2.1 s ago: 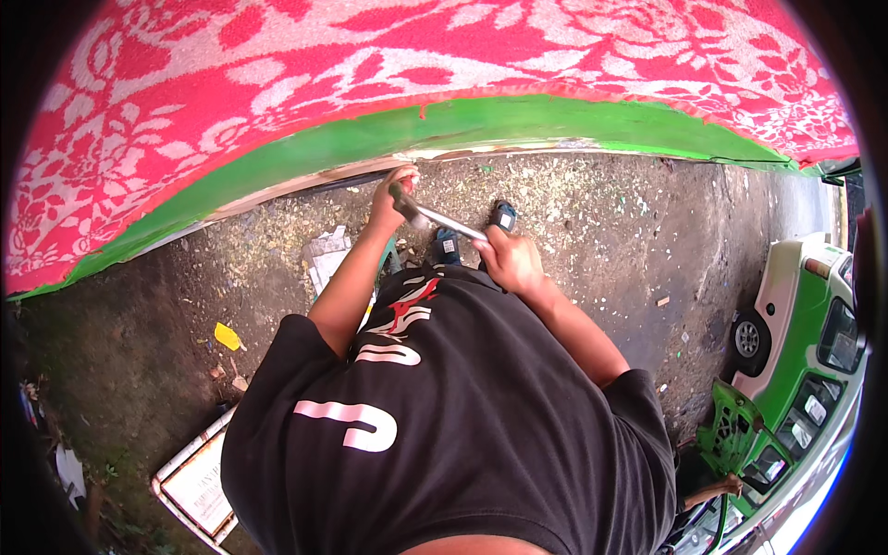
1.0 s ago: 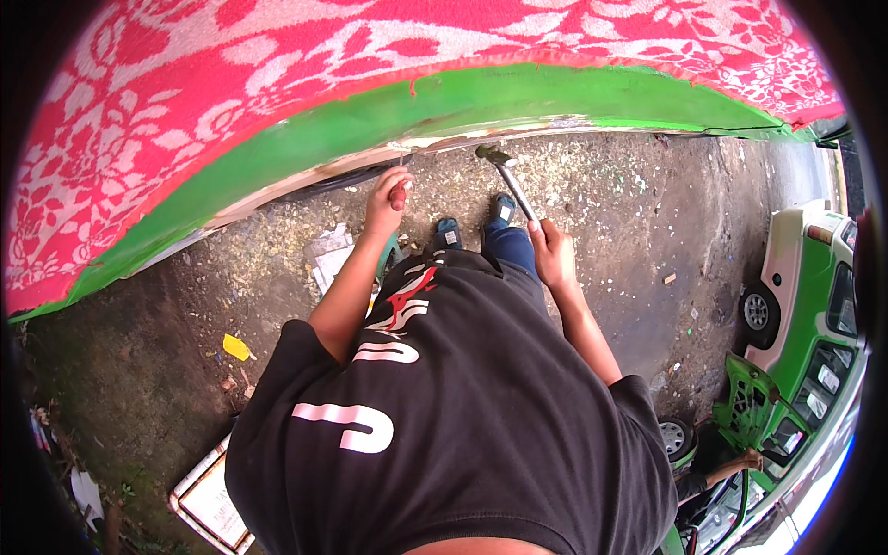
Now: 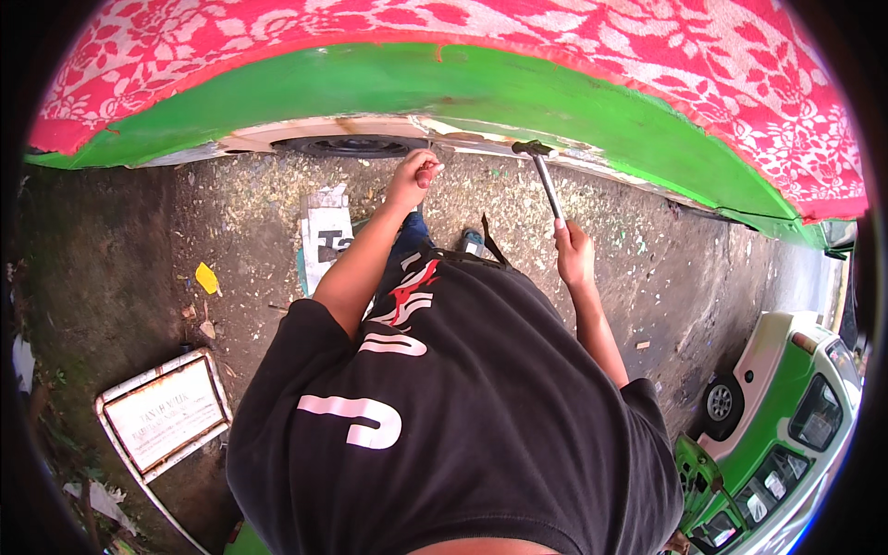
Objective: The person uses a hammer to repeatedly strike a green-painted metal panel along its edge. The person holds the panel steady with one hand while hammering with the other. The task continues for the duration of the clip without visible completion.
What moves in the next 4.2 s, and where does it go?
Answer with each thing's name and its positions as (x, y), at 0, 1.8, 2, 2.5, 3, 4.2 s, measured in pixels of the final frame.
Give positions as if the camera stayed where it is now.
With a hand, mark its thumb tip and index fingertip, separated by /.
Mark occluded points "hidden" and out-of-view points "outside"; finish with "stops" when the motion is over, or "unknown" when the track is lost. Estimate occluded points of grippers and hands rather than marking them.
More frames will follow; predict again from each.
metal-handled hammer: (547, 185) (515, 188) (516, 182) (497, 178) (502, 200) (527, 196)
red-handled screwdriver: (427, 165) (455, 149) (461, 142) (463, 154) (432, 187) (456, 161)
left hand: (441, 170)/(435, 163) (459, 149)/(455, 148) (464, 142)/(459, 140) (463, 154)/(460, 150) (437, 194)/(438, 178) (454, 162)/(462, 155)
right hand: (558, 221)/(559, 239) (515, 218)/(520, 232) (519, 215)/(522, 229) (509, 213)/(515, 230) (510, 230)/(515, 247) (534, 229)/(535, 251)

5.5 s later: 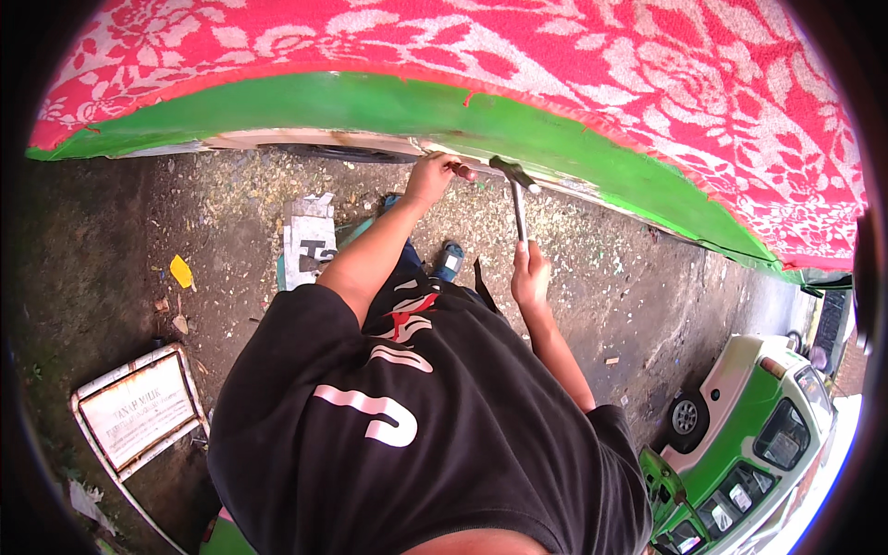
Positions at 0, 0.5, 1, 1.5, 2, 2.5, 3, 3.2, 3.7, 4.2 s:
metal-handled hammer: (519, 208) (497, 209) (522, 225) (525, 229) (520, 228) (506, 217) (497, 196) (485, 192) (478, 194) (527, 202)
red-handled screwdriver: (454, 166) (446, 167) (435, 191) (436, 181) (438, 180) (442, 164) (440, 158) (440, 157) (436, 154) (436, 190)
left hand: (452, 168)/(457, 161) (448, 167)/(454, 162) (437, 193)/(446, 179) (438, 182)/(444, 169) (439, 180)/(448, 168) (443, 164)/(446, 154) (444, 160)/(449, 152) (445, 157)/(448, 150) (439, 156)/(442, 151) (438, 195)/(443, 183)
right hand: (515, 243)/(518, 258) (510, 243)/(514, 259) (525, 259)/(523, 281) (527, 261)/(523, 280) (525, 262)/(522, 280) (511, 247)/(510, 243) (507, 232)/(507, 230) (504, 225)/(506, 222) (496, 224)/(500, 219) (532, 238)/(530, 244)

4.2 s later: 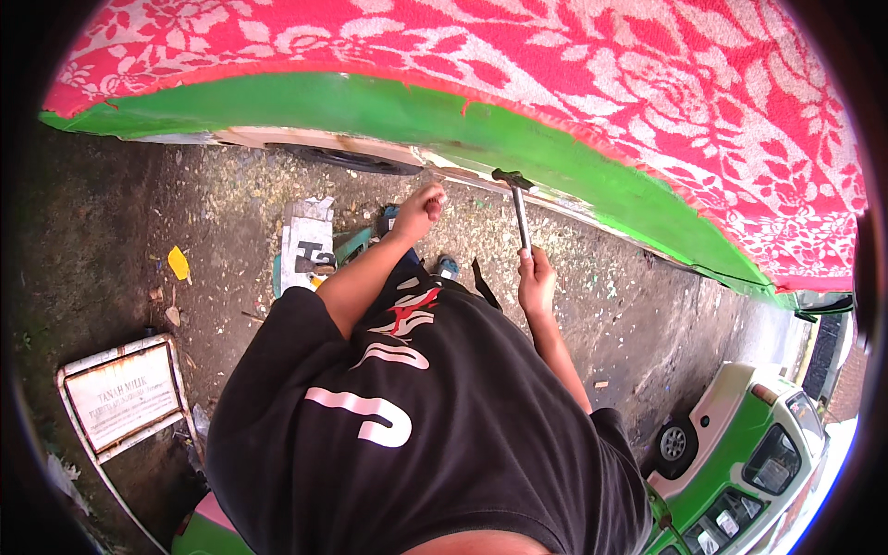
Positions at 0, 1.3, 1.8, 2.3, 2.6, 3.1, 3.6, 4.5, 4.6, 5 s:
metal-handled hammer: (520, 215) (523, 225) (523, 223) (525, 224) (525, 223) (525, 222) (520, 221) (512, 220) (510, 219) (499, 212)
red-handled screwdriver: (433, 200) (425, 189) (430, 183) (434, 183) (436, 180) (434, 177) (436, 191) (437, 182) (435, 177) (437, 172)
left hand: (434, 204)/(440, 194) (432, 191)/(434, 179) (434, 184)/(439, 175) (438, 183)/(439, 173) (438, 182)/(440, 170) (440, 176)/(437, 168) (437, 193)/(442, 177) (436, 184)/(442, 170) (436, 179)/(440, 166) (443, 174)/(441, 163)
right hand: (523, 251)/(521, 257) (527, 260)/(527, 264) (528, 259)/(526, 263) (530, 258)/(527, 266) (530, 258)/(526, 265) (528, 258)/(527, 261) (527, 256)/(523, 262) (518, 256)/(519, 258) (518, 255)/(520, 257) (503, 244)/(505, 240)

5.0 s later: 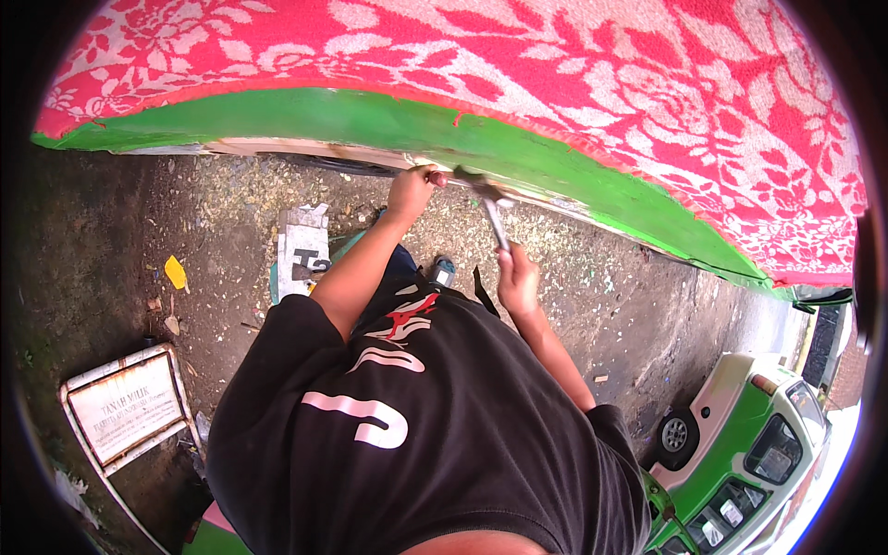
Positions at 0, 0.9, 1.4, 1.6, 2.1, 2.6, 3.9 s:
metal-handled hammer: (494, 216) (519, 240) (513, 239) (507, 232) (498, 221) (477, 197) (509, 211)
red-handled screwdriver: (431, 176) (415, 205) (416, 199) (413, 192) (416, 195) (417, 174) (420, 193)
left hand: (438, 178)/(434, 167) (415, 208)/(423, 195) (416, 202)/(426, 189) (416, 196)/(421, 183) (417, 198)/(424, 186) (425, 173)/(427, 172) (423, 194)/(425, 184)
right hand: (499, 249)/(501, 244) (524, 276)/(521, 281) (518, 276)/(517, 279) (513, 270)/(514, 279) (503, 259)/(506, 264) (494, 231)/(498, 232) (523, 236)/(528, 235)

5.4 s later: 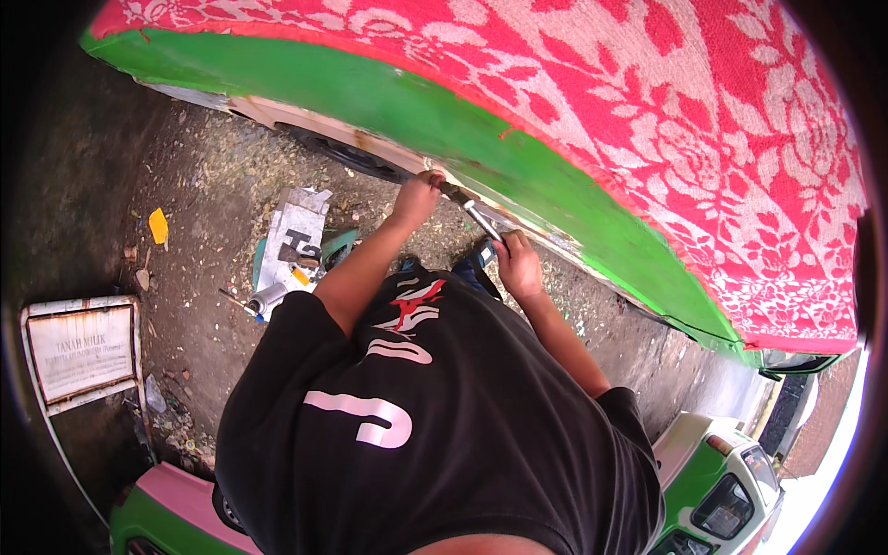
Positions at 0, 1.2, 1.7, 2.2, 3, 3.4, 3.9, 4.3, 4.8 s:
metal-handled hammer: (477, 218) (507, 230) (506, 236) (504, 235) (472, 211) (490, 200) (472, 211) (516, 212) (513, 220)
red-handled screwdriver: (434, 179) (423, 203) (427, 201) (428, 197) (433, 182) (433, 172) (425, 184) (416, 208) (431, 206)
left hand: (442, 178)/(442, 179) (425, 208)/(432, 197) (430, 203)/(434, 192) (431, 199)/(436, 189) (440, 186)/(438, 183) (441, 177)/(437, 176) (432, 184)/(430, 183) (418, 209)/(425, 198) (431, 212)/(440, 200)
right hand: (498, 242)/(504, 238) (515, 260)/(519, 261) (514, 267)/(518, 267) (512, 264)/(518, 263) (492, 244)/(499, 239) (497, 231)/(502, 227) (492, 234)/(499, 235) (521, 246)/(525, 250) (520, 252)/(523, 256)

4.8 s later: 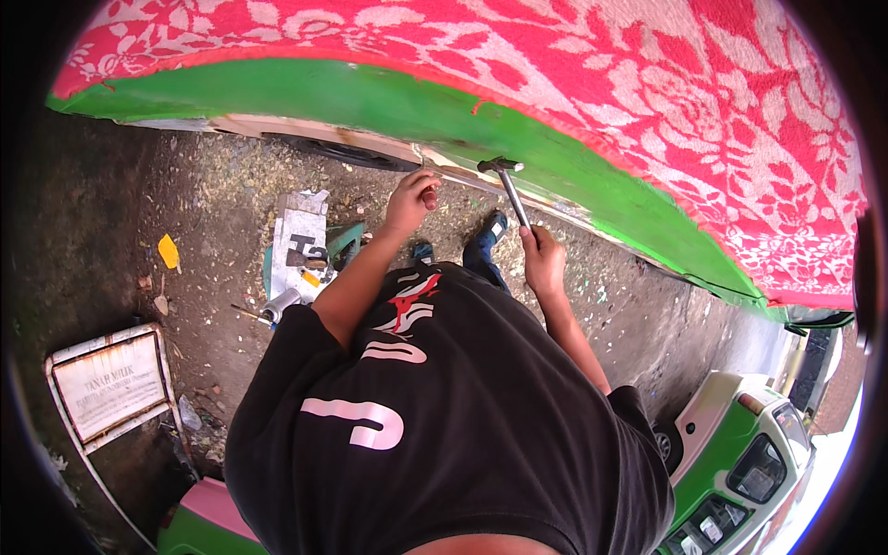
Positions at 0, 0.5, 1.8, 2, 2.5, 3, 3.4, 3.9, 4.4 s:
metal-handled hammer: (512, 196) (509, 205) (527, 209) (531, 202) (523, 204) (521, 203) (514, 201) (467, 210) (470, 187)
red-handled screwdriver: (427, 191) (448, 183) (450, 211) (440, 207) (424, 201) (418, 192) (424, 189) (419, 169) (427, 164)
left hand: (429, 197)/(436, 184) (446, 185)/(449, 179) (447, 215)/(451, 208) (442, 213)/(445, 203) (424, 206)/(432, 190) (421, 193)/(425, 182) (427, 192)/(429, 182) (427, 177)/(425, 175) (429, 162)/(433, 155)
right hand: (522, 228)/(528, 232) (521, 239)/(525, 241) (534, 241)/(536, 246) (537, 235)/(538, 239) (532, 239)/(534, 242) (529, 239)/(533, 242) (524, 236)/(529, 237) (486, 241)/(492, 231) (491, 220)/(499, 212)

